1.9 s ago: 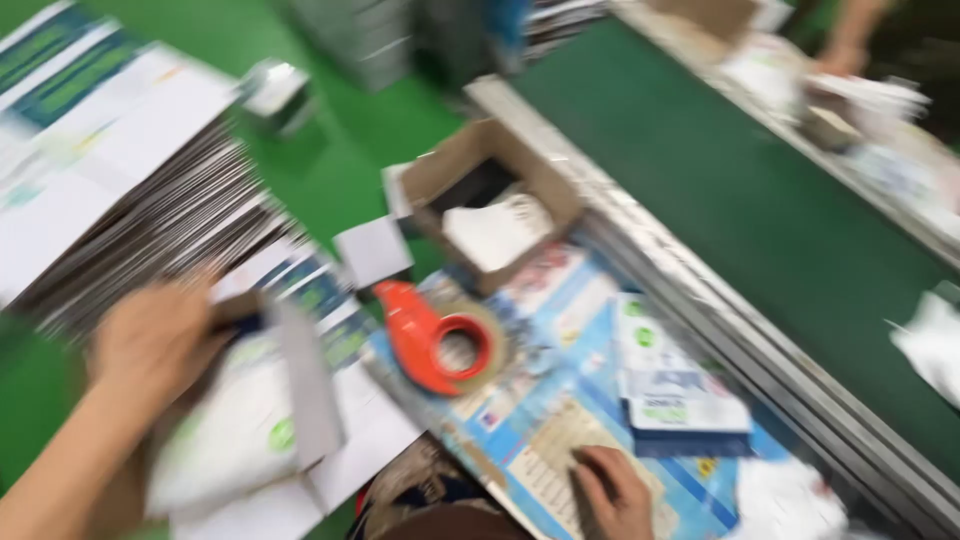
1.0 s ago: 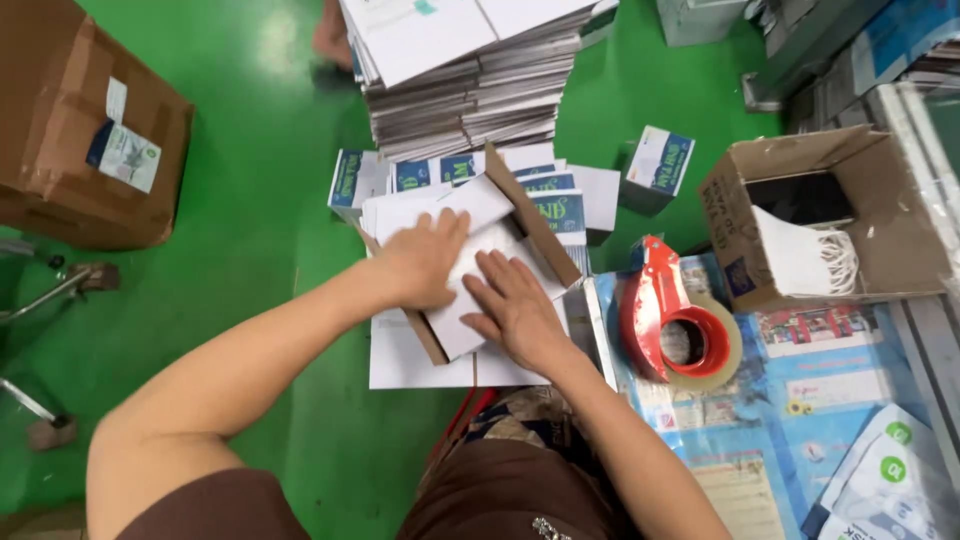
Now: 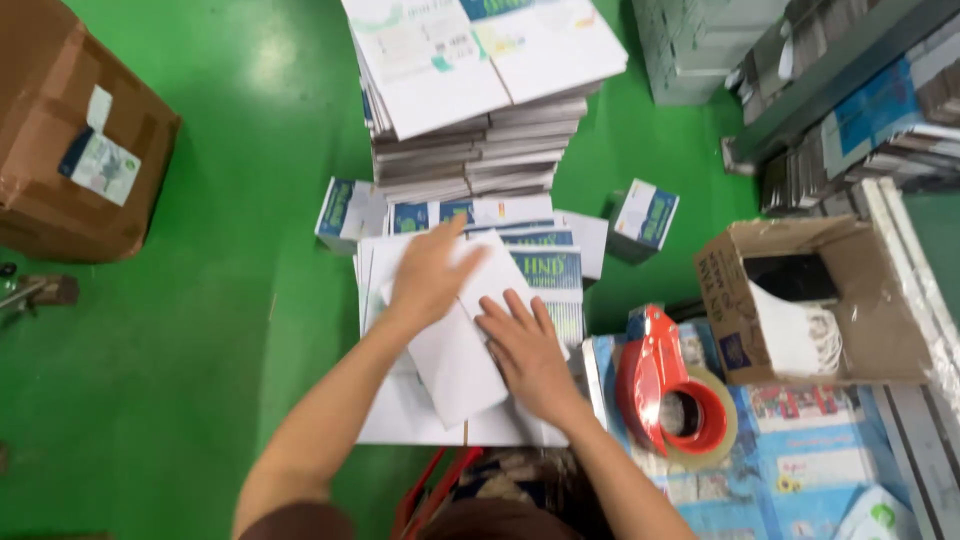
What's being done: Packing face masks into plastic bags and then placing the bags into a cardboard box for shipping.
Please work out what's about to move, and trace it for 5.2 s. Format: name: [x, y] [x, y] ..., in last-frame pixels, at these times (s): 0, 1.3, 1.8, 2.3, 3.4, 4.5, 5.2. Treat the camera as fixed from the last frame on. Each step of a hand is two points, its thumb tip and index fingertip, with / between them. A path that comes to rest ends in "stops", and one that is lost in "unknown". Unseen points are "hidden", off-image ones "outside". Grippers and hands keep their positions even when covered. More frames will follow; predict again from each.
white cardboard mask box: [468, 327] [486, 362] [474, 367] [474, 367] [491, 334] [655, 66] hidden
red tape dispenser: [670, 393] [578, 343] [551, 351] [550, 359] [582, 420] [658, 386] [682, 392]
left hand: [481, 253]/[456, 219] [499, 279]/[471, 268] [472, 233]/[492, 272] [489, 270]/[494, 283] [481, 274]/[464, 278] [565, 99]/[593, 85] outside/[852, 536]
right hand: [491, 343]/[481, 313] [619, 381]/[612, 352] [583, 397]/[578, 365] [577, 401]/[575, 368] [601, 434]/[604, 391] [617, 438]/[643, 393] outside

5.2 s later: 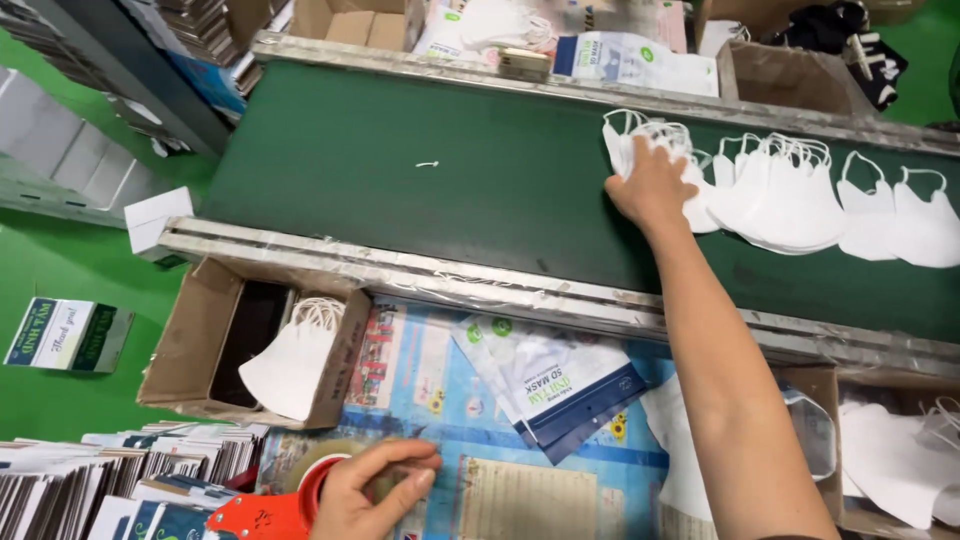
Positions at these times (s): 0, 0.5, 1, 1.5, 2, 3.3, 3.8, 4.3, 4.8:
stack of white masks: [655, 168] [569, 445] outside outside outside [662, 506] [626, 489] hidden hidden
printed plastic mask bag: [552, 382] [552, 382] [552, 382] [552, 382] [552, 382] [542, 387] [535, 401] [570, 501] outside
left hand: [426, 479]/[429, 449] [567, 473]/[563, 437] outside/[558, 521] outside outside [578, 425]/[576, 422] [562, 439]/[563, 433] outside outside
right hand: [609, 187]/[642, 139] [594, 508]/[597, 430] outside outside/[570, 536] outside [603, 502]/[601, 479] [573, 470]/[576, 455] outside/[587, 498] outside

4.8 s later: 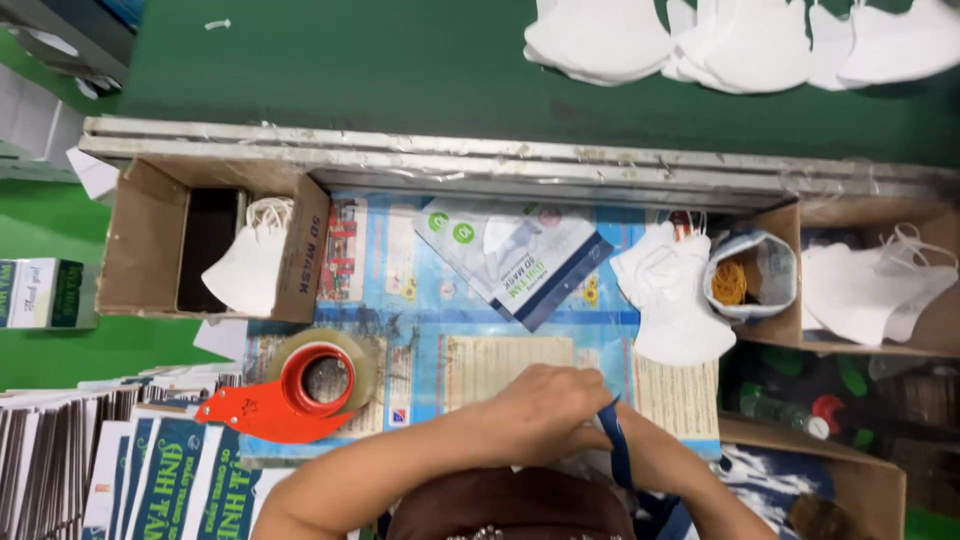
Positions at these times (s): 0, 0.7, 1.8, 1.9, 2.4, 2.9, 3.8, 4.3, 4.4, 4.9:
printed plastic mask bag: [607, 435] [599, 415] [396, 248] [390, 244] [396, 275] stops
stack of white masks: [742, 42] [742, 42] [742, 42] [737, 26] [559, 149] [540, 373] [574, 467] [662, 355] [661, 355] [610, 318]
printed plastic mask bag: [518, 258] [518, 258] [518, 258] [518, 258] [518, 258] [518, 258] [518, 258] [549, 268] [545, 271] [520, 275]
left hand: [608, 439]/[608, 396] [606, 387]/[597, 384] [425, 269]/[402, 225] [465, 300]/[454, 256] [507, 292]/[455, 207] [530, 396]/[528, 340] [535, 475]/[549, 462] [562, 321]/[564, 312] [563, 319]/[565, 313] [553, 323]/[553, 317]
right hand: [599, 453]/[586, 422] [609, 403]/[612, 396] [622, 98]/[658, 45] [638, 67]/outside [621, 204]/[611, 172] [558, 418]/[561, 379] [556, 433]/[551, 379] [611, 371]/[605, 355] [606, 369]/[602, 350] [576, 334]/[576, 314]

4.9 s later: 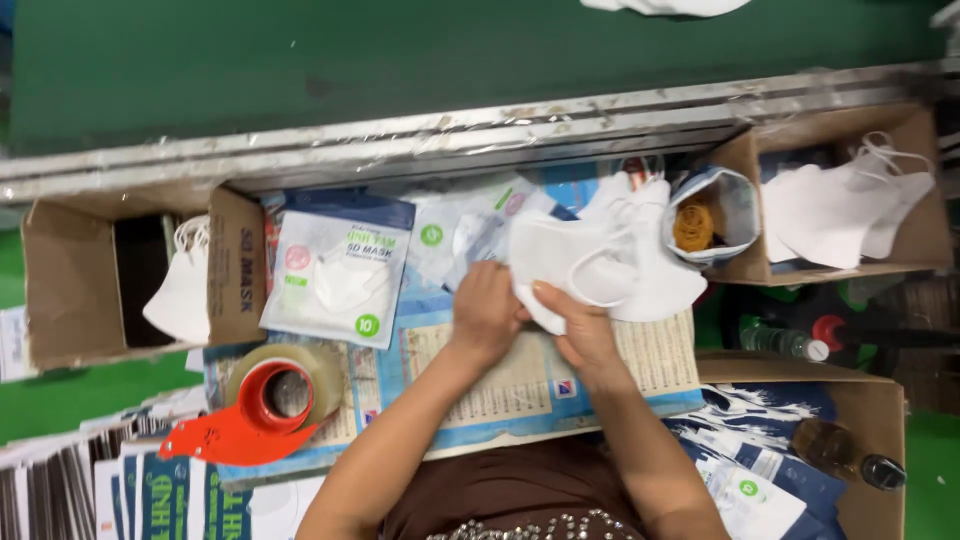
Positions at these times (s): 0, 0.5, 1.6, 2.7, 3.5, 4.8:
stack of white masks: [578, 267] [610, 312] hidden hidden hidden hidden
printed plastic mask bag: [473, 240] [490, 256] [608, 399] [345, 252] [327, 268] [327, 268]
stack of white masks: outside outside outside outside outside [542, 429]
printed plastic mask bag: hidden [472, 209] [472, 209] [472, 209] [487, 190] [522, 241]
left hand: [514, 285]/[512, 279] [539, 336]/[529, 313] [596, 406]/[574, 398] [346, 242]/[318, 217] [545, 300]/[512, 230] [535, 430]/[547, 392]
right hand: [542, 291]/[540, 270] [563, 341]/[557, 318] [618, 377]/[616, 365] [530, 281]/[531, 235] [612, 3]/outside [548, 402]/[545, 350]

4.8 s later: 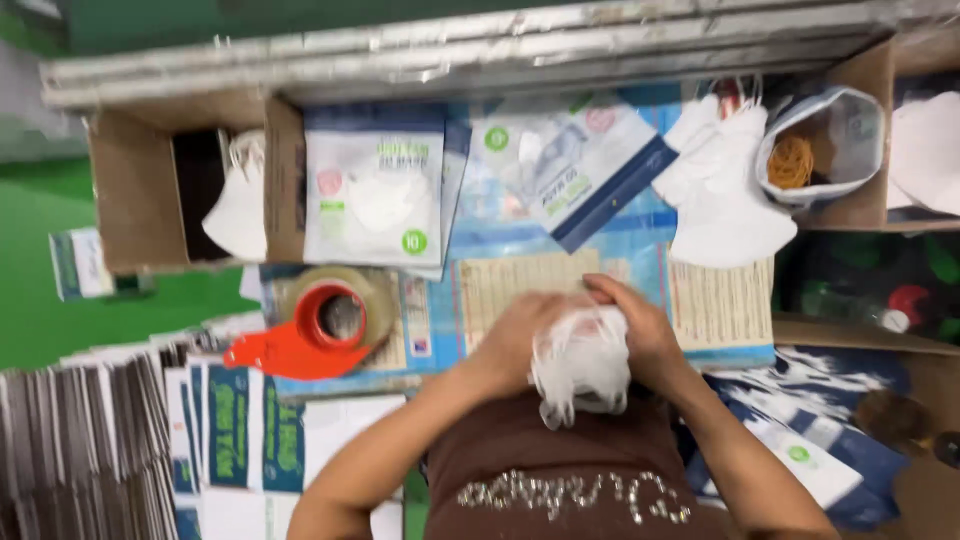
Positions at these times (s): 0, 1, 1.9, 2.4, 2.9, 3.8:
stack of white masks: [582, 360] [693, 277] [608, 377] hidden hidden hidden
printed plastic mask bag: [578, 162] [552, 159] [601, 285] [618, 318] [672, 339] [594, 380]
left hand: [577, 357]/[592, 320] [574, 215]/[573, 207] [602, 313]/[590, 281] [636, 354]/[631, 320] [636, 344]/[640, 328] [575, 360]/[562, 329]
right hand: [591, 332]/[593, 279] [612, 295]/[607, 274] [628, 309]/[618, 285] [655, 340]/[642, 317] [639, 355]/[644, 334] [666, 428]/[678, 429]

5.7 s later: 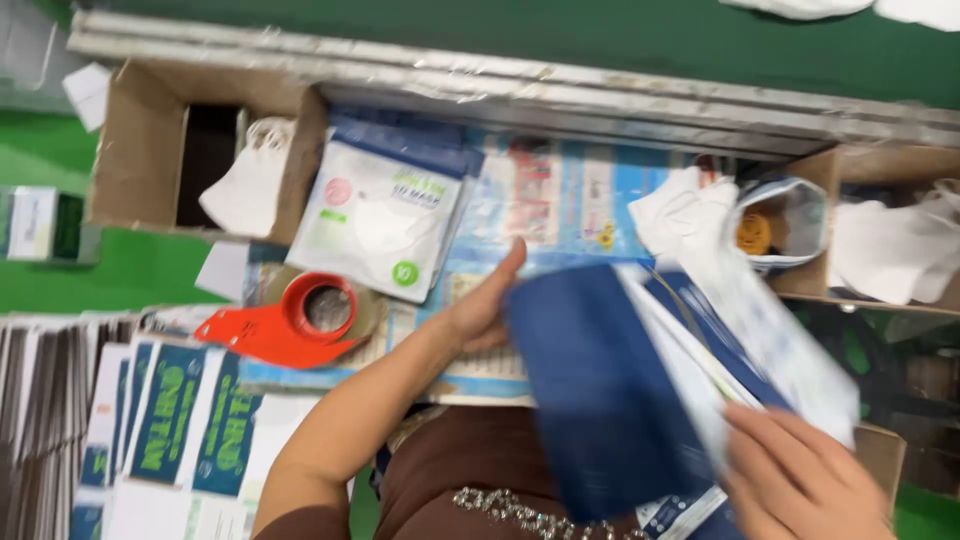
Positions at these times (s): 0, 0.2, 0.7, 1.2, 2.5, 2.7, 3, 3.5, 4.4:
bundle of blue and white plastic bags: [667, 375] [548, 306] [531, 313] [544, 308] [541, 293] [566, 241] [559, 209] [548, 201] [569, 158]
yellow rubber band: [682, 312] [556, 273] [518, 291] [589, 322] hidden hidden hidden hidden hidden
left hand: [517, 250]/[569, 306] [469, 266]/[501, 277] [493, 305]/[507, 291] [500, 311]/[512, 296] [517, 268]/[519, 273] [518, 216]/[532, 224] [516, 184]/[529, 188] [502, 169]/[515, 172] [506, 216]/[475, 181]
right hand: [744, 470]/[745, 460] [604, 355]/[600, 343] [555, 325]/[553, 306] [643, 286]/[642, 282] [562, 377]/[554, 340] [566, 342]/[587, 257] [584, 236]/[600, 178] [536, 181]/[563, 135] [557, 236]/[573, 146]

